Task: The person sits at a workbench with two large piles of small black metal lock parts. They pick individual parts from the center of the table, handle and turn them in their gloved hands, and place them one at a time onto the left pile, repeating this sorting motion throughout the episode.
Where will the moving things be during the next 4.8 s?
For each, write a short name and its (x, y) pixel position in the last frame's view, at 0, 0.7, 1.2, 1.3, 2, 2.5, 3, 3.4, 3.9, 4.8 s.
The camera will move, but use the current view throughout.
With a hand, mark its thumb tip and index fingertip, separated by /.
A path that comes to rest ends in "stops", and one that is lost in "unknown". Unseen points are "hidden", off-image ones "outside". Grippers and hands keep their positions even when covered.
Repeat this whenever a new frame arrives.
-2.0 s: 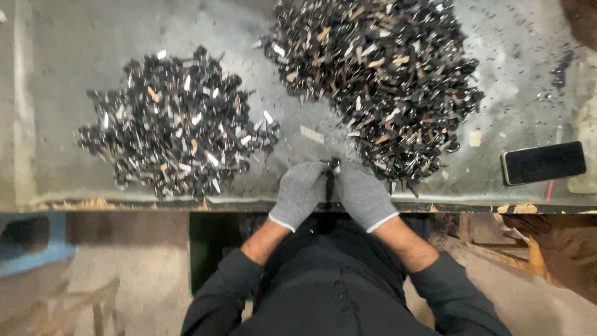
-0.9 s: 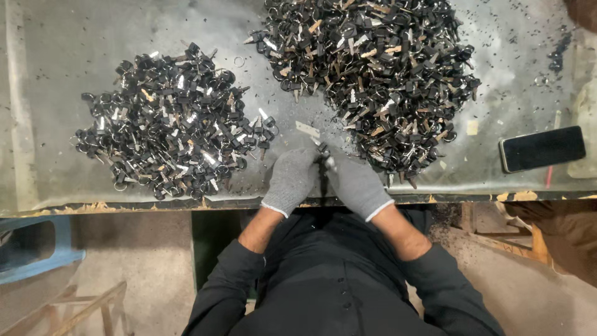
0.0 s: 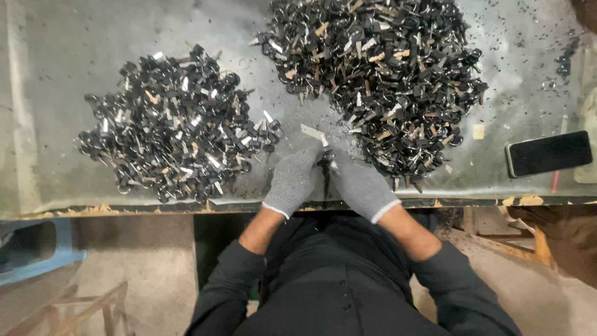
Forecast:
left hand: (315, 167)/(320, 147) (316, 169)/(321, 160) (316, 173)/(327, 155) (314, 171)/(325, 154) (319, 175)/(315, 175) (294, 113)/(283, 108) (326, 170)/(331, 152) (322, 169)/(323, 160) (322, 166)/(323, 159) (317, 171)/(323, 160)
right hand: (338, 175)/(341, 150) (335, 170)/(339, 162) (336, 173)/(339, 157) (334, 175)/(338, 166) (324, 182)/(333, 169) (328, 173)/(338, 166) (344, 179)/(347, 165) (336, 176)/(340, 149) (350, 170)/(352, 164) (338, 168)/(347, 167)

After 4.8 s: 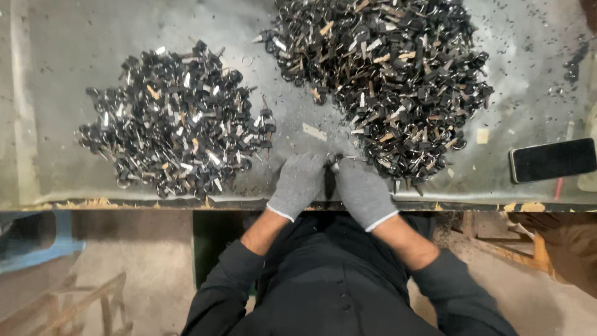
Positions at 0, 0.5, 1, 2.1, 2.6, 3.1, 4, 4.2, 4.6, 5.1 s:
black-headed keys on a ring: (337, 159) (334, 157) (336, 152) (332, 153) (324, 152) (332, 156) (334, 155) (337, 153) (331, 163) (330, 161)
left hand: (318, 171)/(324, 160) (321, 170)/(324, 156) (319, 169)/(321, 157) (322, 165)/(317, 150) (320, 167)/(320, 158) (321, 168)/(321, 153) (315, 167)/(321, 146) (315, 170)/(326, 151) (318, 171)/(315, 167) (321, 172)/(316, 172)
right hand: (339, 168)/(348, 168) (331, 174)/(341, 169) (337, 168)/(343, 163) (340, 178)/(348, 155) (332, 172)/(338, 158) (337, 173)/(348, 161) (338, 171)/(341, 170) (336, 172)/(342, 167) (338, 177)/(346, 163) (342, 166)/(351, 162)

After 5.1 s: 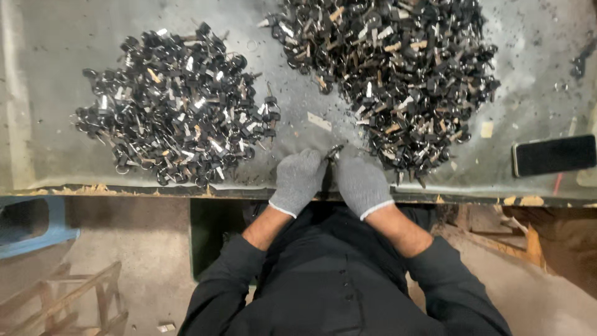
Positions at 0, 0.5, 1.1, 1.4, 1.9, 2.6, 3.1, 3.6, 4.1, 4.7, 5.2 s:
small metal trimming tool: (336, 157) (336, 165) (342, 157) (335, 157) (348, 159) (337, 154) (335, 151) (333, 155) (335, 158) (328, 176) (335, 150)
black-headed keys on a ring: (333, 151) (334, 154) (277, 131) hidden hidden hidden hidden hidden hidden hidden hidden
black-headed keys on a ring: (324, 83) (324, 83) (324, 83) (328, 84) (333, 133) (331, 138) (336, 142) (333, 137) (340, 144) (335, 144) (331, 144)
left hand: (324, 162)/(318, 162) (322, 166)/(319, 165) (297, 142)/(293, 142) (333, 97)/(332, 79) (332, 149)/(322, 122) (324, 158)/(325, 148) (322, 158)/(325, 151) (319, 157)/(324, 139) (323, 163)/(320, 161) (344, 153)/(345, 146) (324, 158)/(326, 150)
right hand: (344, 156)/(354, 153) (344, 171)/(346, 149) (336, 168)/(341, 149) (335, 170)/(346, 146) (341, 171)/(353, 151) (336, 165)/(343, 141) (342, 160)/(348, 157) (331, 165)/(334, 154) (345, 164)/(349, 162) (328, 187)/(336, 174) (332, 160)/(342, 152)

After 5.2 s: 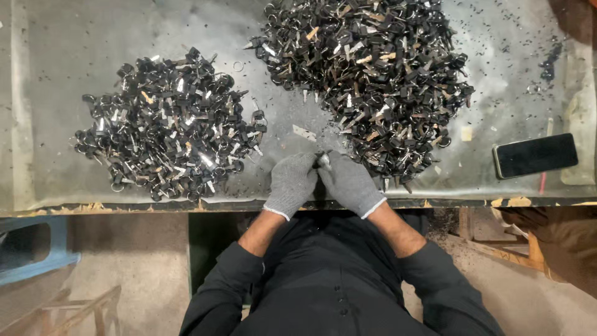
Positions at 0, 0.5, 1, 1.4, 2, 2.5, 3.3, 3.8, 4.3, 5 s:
small metal trimming tool: (324, 161) (326, 165) (327, 167) (331, 161) (326, 173) (328, 172) (324, 166) (335, 167) (327, 179) (329, 174)
black-headed keys on a ring: hidden hidden hidden hidden hidden hidden hidden (325, 105) (325, 164) (323, 153)
left hand: (314, 169)/(315, 161) (316, 169)/(313, 165) (316, 173)/(318, 166) (313, 172)/(314, 152) (313, 175)/(309, 168) (315, 169)/(307, 169) (313, 176)/(308, 177) (330, 110)/(323, 96) (316, 162)/(320, 153) (315, 168)/(314, 150)
right hand: (321, 170)/(331, 163) (339, 170)/(342, 170) (332, 168)/(341, 166) (328, 172)/(337, 165) (329, 180)/(337, 174) (328, 182)/(335, 156) (331, 169)/(336, 152) (330, 178)/(334, 153) (329, 188)/(338, 174) (328, 185)/(335, 159)

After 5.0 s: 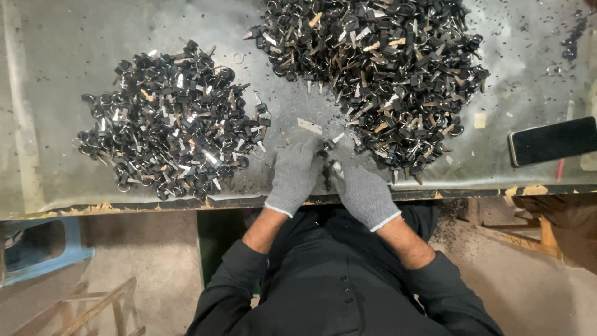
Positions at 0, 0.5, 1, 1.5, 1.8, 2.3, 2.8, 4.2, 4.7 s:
small metal trimming tool: (336, 167) (330, 160) (332, 158) (334, 160) (340, 154) (334, 158) (329, 164) (343, 164) (347, 166)
black-headed keys on a ring: (329, 146) (332, 148) (333, 145) (334, 147) (334, 145) (334, 148) (335, 147) (326, 149) (333, 158)
left hand: (321, 161)/(320, 142) (321, 163)/(320, 154) (323, 163)/(320, 154) (321, 166)/(323, 154) (323, 163)/(322, 156) (325, 166)/(324, 155) (316, 168)/(325, 152) (328, 177)/(324, 171) (320, 162)/(325, 146)
right hand: (335, 178)/(342, 151) (333, 167)/(345, 159) (345, 164)/(351, 159) (341, 166)/(350, 152) (335, 169)/(343, 154) (344, 164)/(350, 158) (337, 171)/(343, 160) (335, 175)/(340, 150) (345, 177)/(353, 164)

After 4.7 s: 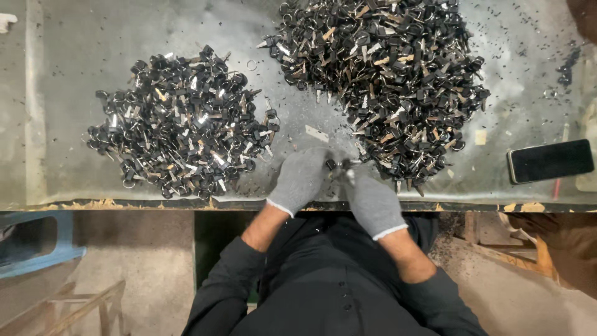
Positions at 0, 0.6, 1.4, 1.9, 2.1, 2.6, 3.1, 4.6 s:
small metal trimming tool: (350, 175) (334, 169) (332, 169) (335, 174) (335, 172) (339, 176) (343, 171) (332, 174)
black-headed keys on a ring: (337, 166) (335, 162) (328, 159) (332, 165) (333, 162) (329, 159) (336, 161) (283, 149)
left hand: (323, 169)/(329, 154) (320, 176)/(323, 168) (320, 174)/(323, 154) (322, 174)/(319, 171) (322, 176)/(321, 172) (324, 171)/(315, 174) (329, 169)/(335, 156) (289, 152)/(286, 140)
right hand: (347, 186)/(356, 174) (344, 176)/(349, 173) (331, 180)/(340, 173) (340, 179)/(349, 154) (329, 185)/(340, 171) (341, 184)/(349, 156) (343, 179)/(353, 175) (329, 185)/(337, 173)

